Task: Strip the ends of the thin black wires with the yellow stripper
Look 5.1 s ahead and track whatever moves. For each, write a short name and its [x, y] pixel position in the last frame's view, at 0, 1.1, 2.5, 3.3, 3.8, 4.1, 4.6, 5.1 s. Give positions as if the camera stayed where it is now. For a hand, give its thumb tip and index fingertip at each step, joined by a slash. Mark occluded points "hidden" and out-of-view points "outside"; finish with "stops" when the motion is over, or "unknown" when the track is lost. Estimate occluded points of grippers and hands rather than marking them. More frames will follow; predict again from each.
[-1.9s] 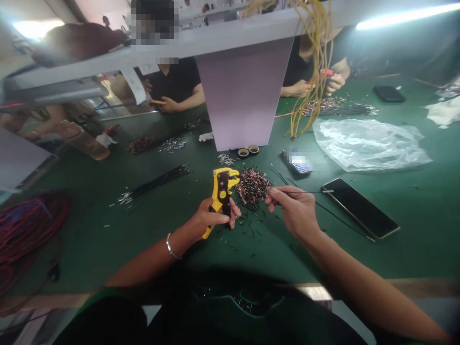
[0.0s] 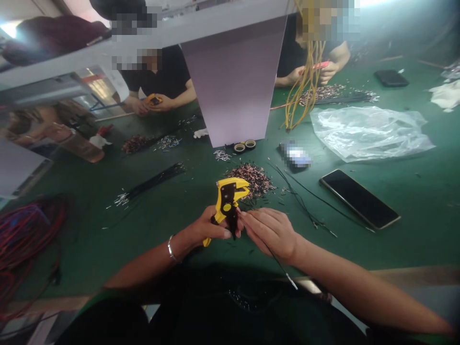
thin black wire: [269, 249] [280, 220] [276, 196] [277, 197] [272, 191] stops
left hand: [231, 238]/[239, 220] [230, 231]/[235, 221] [226, 243]/[239, 227] [233, 240]/[237, 232] stops
right hand: [247, 226]/[235, 220] [252, 209]/[246, 209] [254, 196]/[254, 200] [254, 199]/[254, 201] [257, 192]/[257, 196] [260, 189]/[260, 194] stops

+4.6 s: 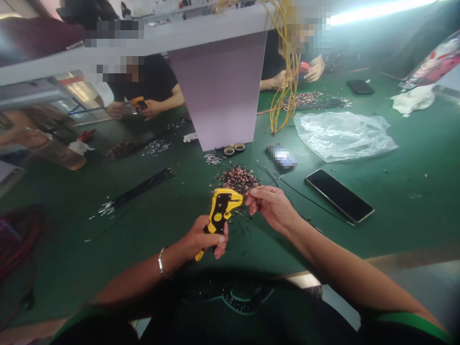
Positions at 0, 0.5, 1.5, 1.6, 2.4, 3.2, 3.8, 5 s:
yellow and black wire stripper: [217, 217] [216, 214] [218, 214] [218, 215] [207, 196] [212, 186] [207, 175] [218, 202]
thin black wire: [262, 193] [261, 191] [261, 193] [261, 193] [261, 191] [264, 181] [268, 182] [276, 206]
left hand: [227, 242]/[226, 236] [226, 238]/[227, 233] [228, 242]/[228, 235] [228, 240]/[227, 234] [219, 220]/[219, 212] [227, 209]/[225, 201] [208, 198]/[220, 183] [212, 241]/[232, 211]
right hand: [250, 191]/[250, 196] [249, 191]/[250, 196] [248, 191]/[249, 197] [249, 191]/[249, 197] [249, 192]/[249, 197] [252, 187]/[253, 194] [255, 186]/[254, 190] [252, 202]/[244, 201]

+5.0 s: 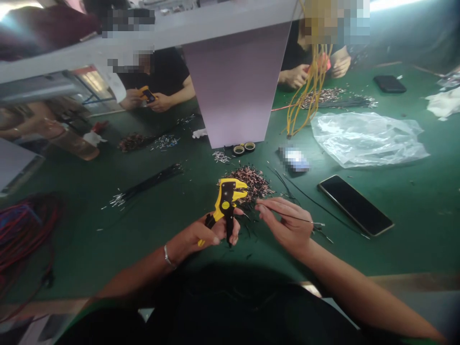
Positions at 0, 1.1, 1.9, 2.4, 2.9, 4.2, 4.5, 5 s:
yellow and black wire stripper: [226, 205] [230, 214] [231, 215] [226, 213] [222, 205] [222, 202] [220, 206] [219, 210]
thin black wire: [287, 215] [259, 243] [259, 243] [258, 231] [264, 219] [271, 212] [276, 196] [271, 195]
left hand: [218, 244]/[239, 215] [227, 255]/[235, 238] [237, 239]/[234, 237] [236, 233]/[229, 228] [228, 237]/[231, 223] [225, 235]/[231, 220] [213, 242]/[233, 221] [213, 240]/[239, 223]
right hand: [261, 208]/[253, 206] [246, 229]/[239, 221] [243, 228]/[236, 221] [245, 220]/[237, 217] [253, 214]/[244, 214] [255, 209]/[251, 215] [264, 195]/[263, 200] [261, 196]/[262, 202]

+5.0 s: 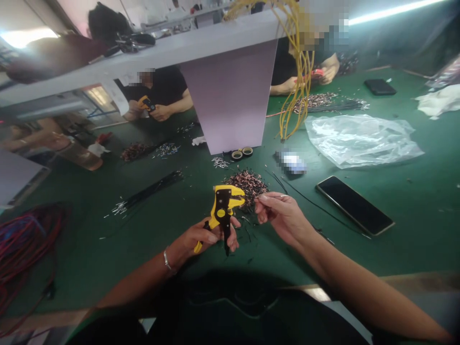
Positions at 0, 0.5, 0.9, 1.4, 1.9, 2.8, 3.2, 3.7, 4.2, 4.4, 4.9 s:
yellow and black wire stripper: [221, 214] [223, 215] [223, 215] [221, 217] [225, 220] [213, 196] [224, 196] [225, 194] [224, 198] [225, 202] [230, 207]
thin black wire: [270, 197] [268, 199] [267, 200] [266, 200] [267, 199] [264, 205] [262, 211] [266, 207] [278, 204] [274, 211] [260, 226]
left hand: [215, 243]/[240, 226] [216, 248]/[239, 229] [218, 248]/[236, 233] [227, 246]/[232, 240] [233, 246]/[232, 241] [226, 222]/[224, 208] [236, 219]/[234, 209] [231, 218]/[230, 207] [225, 232]/[239, 214] [225, 237]/[241, 216] [233, 241]/[243, 225]
right hand: [261, 199]/[261, 204] [258, 200]/[259, 205] [256, 201]/[259, 206] [256, 201]/[258, 207] [256, 198]/[256, 203] [252, 206]/[254, 211] [247, 215]/[249, 219] [256, 204]/[258, 210] [266, 200]/[261, 207] [263, 204]/[257, 207] [253, 220]/[242, 213]

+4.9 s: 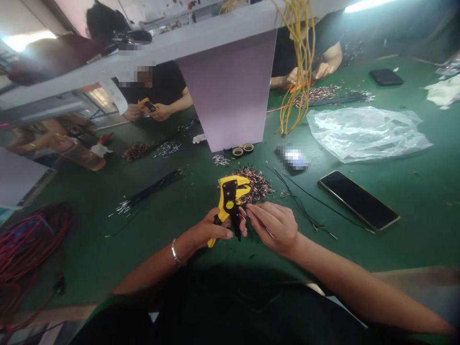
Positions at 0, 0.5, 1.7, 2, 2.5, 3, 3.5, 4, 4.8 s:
yellow and black wire stripper: [229, 204] [230, 208] [232, 211] [230, 212] [230, 211] [225, 203] [223, 195] [207, 186] [217, 192]
thin black wire: [259, 221] [258, 225] [257, 231] [257, 231] [256, 224] [268, 202] [274, 188] [265, 200] [254, 205]
left hand: [233, 237]/[243, 221] [235, 239]/[243, 225] [238, 237]/[240, 234] [242, 236]/[241, 235] [241, 229]/[236, 227] [232, 233]/[239, 219] [224, 226]/[237, 211] [218, 216]/[228, 193] [224, 223]/[236, 208]
right hand: [252, 216]/[241, 209] [252, 220]/[243, 210] [249, 227]/[239, 218] [249, 227]/[239, 218] [249, 219]/[239, 214] [258, 202]/[253, 202] [267, 187]/[261, 195] [254, 200]/[251, 202] [245, 209]/[241, 207]

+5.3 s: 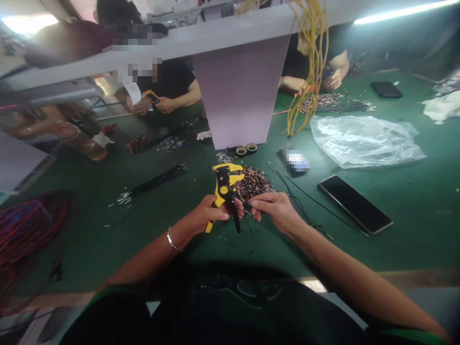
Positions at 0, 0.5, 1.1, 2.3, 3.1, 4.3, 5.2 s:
yellow and black wire stripper: [224, 190] [216, 183] [220, 187] [230, 202] [231, 206] [230, 206] [228, 201]
thin black wire: [260, 200] [254, 207] [251, 213] [287, 192] [279, 193] stops
left hand: [228, 219]/[241, 205] [229, 208]/[235, 190] [232, 210]/[239, 190] [232, 233]/[246, 217] [235, 235]/[245, 222] [238, 233]/[240, 226] [241, 225]/[234, 223]
right hand: [250, 203]/[250, 204] [247, 210]/[245, 210] [242, 217]/[240, 221] [269, 192]/[269, 194] [265, 194]/[264, 196] stops

